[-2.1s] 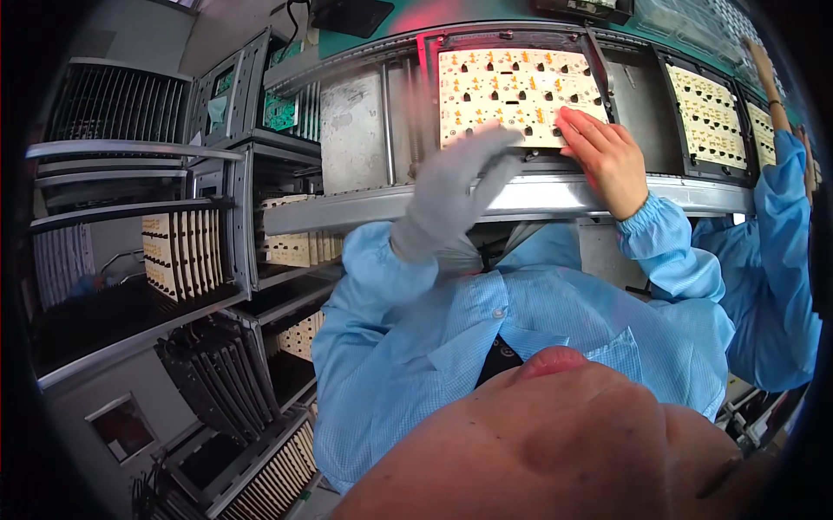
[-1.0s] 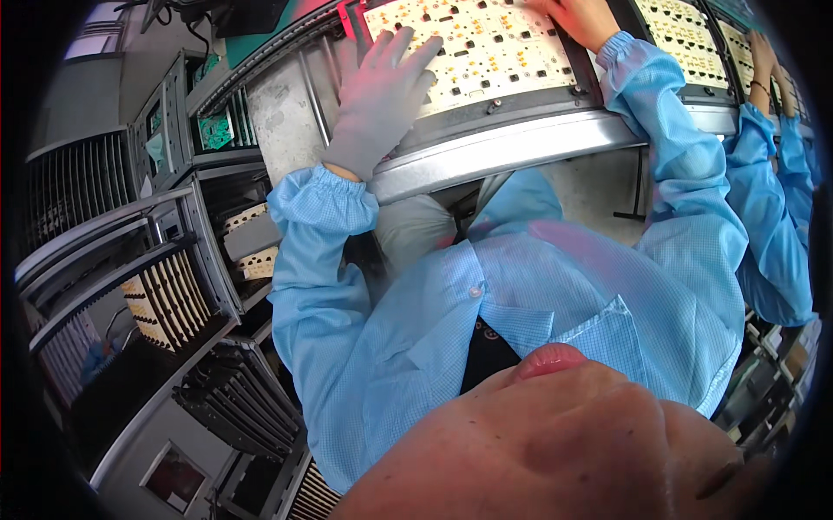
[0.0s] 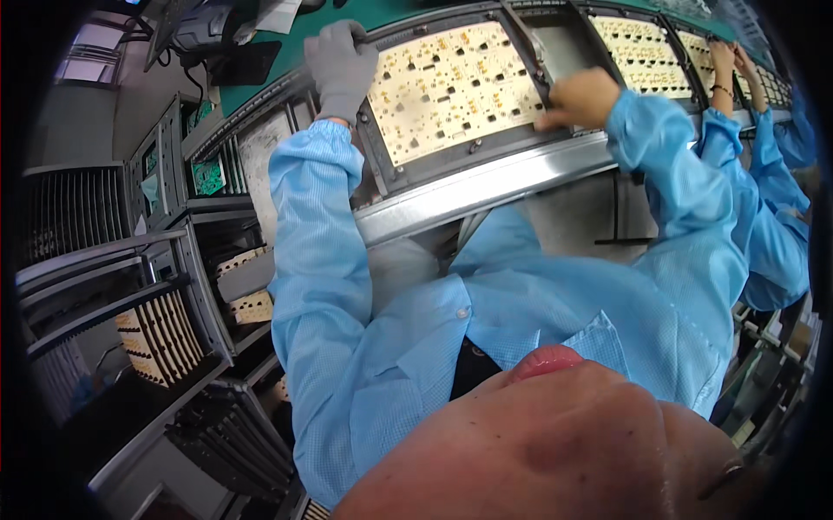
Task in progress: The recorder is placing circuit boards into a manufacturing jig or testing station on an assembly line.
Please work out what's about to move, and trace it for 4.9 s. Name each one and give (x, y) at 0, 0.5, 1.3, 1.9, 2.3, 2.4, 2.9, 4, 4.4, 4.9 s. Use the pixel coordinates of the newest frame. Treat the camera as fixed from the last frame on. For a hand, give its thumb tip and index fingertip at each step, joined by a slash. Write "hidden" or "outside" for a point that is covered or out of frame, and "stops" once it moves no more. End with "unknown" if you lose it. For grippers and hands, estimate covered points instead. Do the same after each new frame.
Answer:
small white connector: hidden hidden hidden (456, 127) (473, 116) (499, 62) hidden hidden hidden hidden
left hand: (366, 43)/(359, 34) (409, 190)/(407, 166) (404, 136)/(410, 122) (449, 141)/(456, 76) (468, 130)/(468, 63) (470, 115)/(469, 51) (434, 102)/(416, 63) (437, 107)/(422, 70) (439, 107)/(424, 70) (389, 81)/(370, 67)
right hand: (543, 118)/(570, 110) (556, 108)/(558, 95) outside (472, 127)/(460, 116) (485, 118)/(477, 100) (507, 67)/(500, 52) (533, 26)/(533, 23) (549, 35)/(545, 32) (555, 35)/(552, 35) (461, 60)/(460, 42)

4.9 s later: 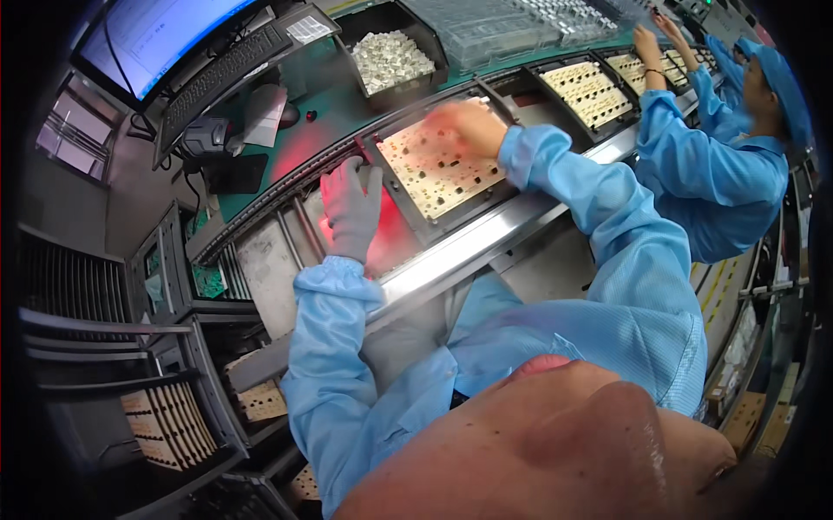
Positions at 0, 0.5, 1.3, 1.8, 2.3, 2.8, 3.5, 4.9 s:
cream circuit board: (441, 162) (510, 109) (566, 102) stops
black board carrier tray: (441, 168) (509, 111) (568, 102) stops
black board carrier tray: hidden hidden hidden outside outside outside outside (335, 367)
left hand: (377, 173)/(360, 163) (355, 186)/(344, 175) (346, 372)/(332, 361) (495, 516)/outside (616, 497)/(623, 479) (636, 494)/(623, 488) outside (270, 411)/(273, 382)
right hand: (433, 145)/(429, 131) (446, 188)/(468, 178) (375, 325)/(391, 313) (427, 451)/(426, 439) (485, 497)/(481, 483) outside/(548, 518) outside (389, 224)/(397, 211)

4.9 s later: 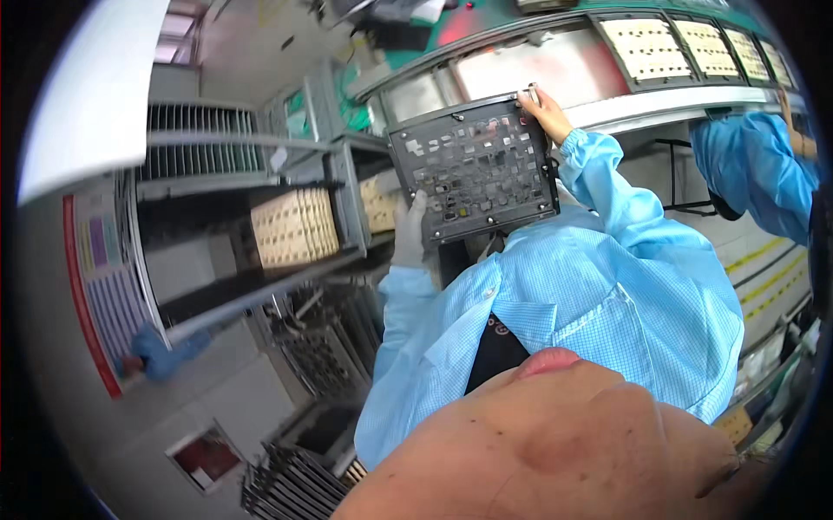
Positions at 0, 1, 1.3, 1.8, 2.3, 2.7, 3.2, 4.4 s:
black board carrier tray: (474, 166) (510, 100) (532, 88) stops
cream circuit board: hidden (281, 234) (281, 234) (285, 232) (298, 230) (439, 144) (527, 50) (511, 85)
left hand: (423, 191)/(424, 178) (471, 101)/(466, 108) (380, 148)/(376, 155) (300, 230)/(315, 225) (318, 229)/(334, 227) (462, 195)/(471, 186) (465, 113)/(469, 119) (500, 105)/(512, 99)
right hand: (515, 96)/(518, 91) (549, 60)/(554, 43) (565, 56)/(576, 43) (522, 66)/(514, 51) (514, 109)/(504, 109) (509, 91)/(480, 130) (560, 58)/(542, 65) (544, 71)/(541, 52)

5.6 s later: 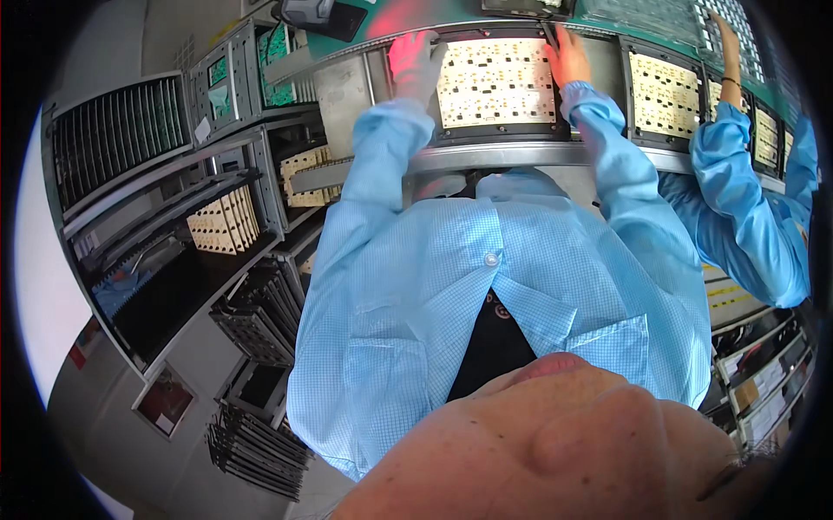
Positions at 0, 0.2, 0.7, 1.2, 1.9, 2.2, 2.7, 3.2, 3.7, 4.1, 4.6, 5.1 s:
black board carrier tray: (496, 86) (496, 86) (496, 86) (496, 86) (496, 86) (496, 86) (510, 82) (522, 81) (539, 75) (564, 79) (596, 86) (627, 95)
cream circuit board: (495, 83) (503, 81) (503, 81) (503, 81) (503, 81) (503, 81) (514, 79) (526, 78) (537, 79) (565, 81) (598, 86) (627, 92)
black board carrier tray: hidden hidden hidden hidden hidden hidden hidden hidden (259, 354) (251, 354) (253, 353) (307, 293)
left hand: (447, 51)/(434, 38) (447, 40)/(437, 38) (454, 129)/(451, 117) (454, 124)/(451, 120) (459, 125)/(461, 112) (475, 122)/(477, 102) (514, 120)/(520, 96) (526, 121)/(531, 96) (461, 163)/(453, 154) (268, 360)/(263, 365) (274, 384)/(272, 370) (313, 325)/(313, 316)
right hand: (547, 44)/(553, 25) (555, 44)/(559, 26) (545, 46)/(548, 41) (542, 41)/(545, 37) (553, 42)/(555, 38) (560, 39)/(562, 35) (558, 38)/(562, 38) (569, 125)/(580, 121) (479, 114)/(474, 100) (537, 83)/(558, 79) (262, 301)/(251, 279) (301, 236)/(284, 205)

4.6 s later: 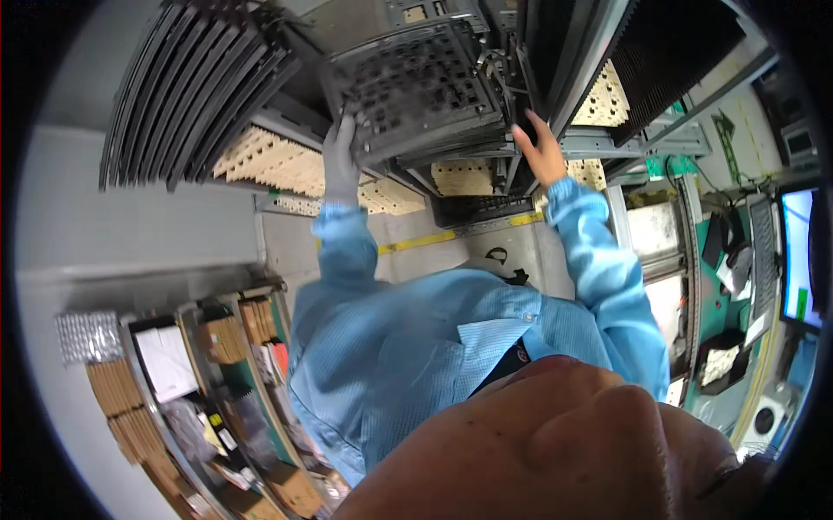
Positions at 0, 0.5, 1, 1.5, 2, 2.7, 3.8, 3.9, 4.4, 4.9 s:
black board carrier tray: (664, 406) (659, 424) stops
cream circuit board: (665, 406) (661, 424) stops
black board carrier tray: (410, 88) (530, 208) (635, 291) (640, 296) (635, 320) stops
cream circuit board: hidden hidden (581, 70) (581, 70) (586, 77) (598, 112) (699, 313) (692, 311) (702, 305) (703, 303)
left hand: (346, 118)/(361, 112) (475, 199)/(478, 194) (651, 265)/(646, 263) (658, 273)/(650, 273) (584, 100)/(586, 112) (589, 137)/(597, 149) (655, 270)/(650, 273) (651, 262)/(647, 266) (647, 253)/(644, 257) (662, 256)/(656, 259)
right hand: (514, 131)/(527, 114) (607, 215)/(634, 203) (671, 323)/(673, 333) (678, 328)/(677, 341) (662, 377)/(664, 383) (670, 358)/(678, 359) (691, 339)/(682, 319) (694, 341)/(682, 318) (706, 334)/(693, 310) (710, 326)/(693, 306)

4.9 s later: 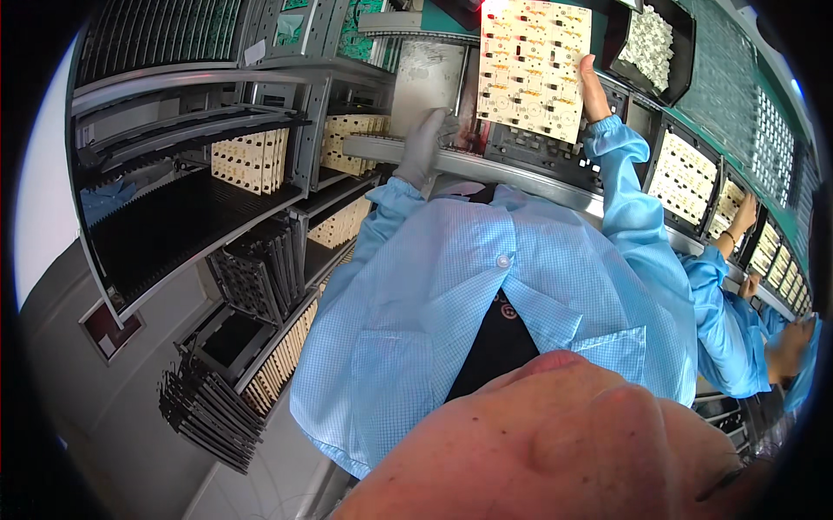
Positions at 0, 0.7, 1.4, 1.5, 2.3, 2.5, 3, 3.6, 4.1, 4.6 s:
cream circuit board: (534, 68) (560, 132) (583, 130) (580, 128) (595, 132) stops
small white connector: hidden hidden hidden hidden hidden hidden hidden hidden (619, 94) (580, 167)
left hand: (440, 110)/(449, 110) (521, 136)/(542, 136) (538, 141)/(550, 141) (530, 150)/(541, 154) (534, 88)/(529, 66) (533, 81)/(528, 63) (531, 135)/(531, 123) (524, 150)/(521, 145) (571, 125)/(570, 117) (578, 184)/(582, 177)
right hand: (590, 55)/(555, 57) (598, 124)/(607, 103) (578, 159)/(582, 139) (578, 156)/(581, 136) (626, 108)/(629, 106) (618, 105)/(623, 105) (597, 178)/(609, 178) (614, 46)/(613, 44) (627, 91)/(618, 88) (585, 174)/(591, 171)

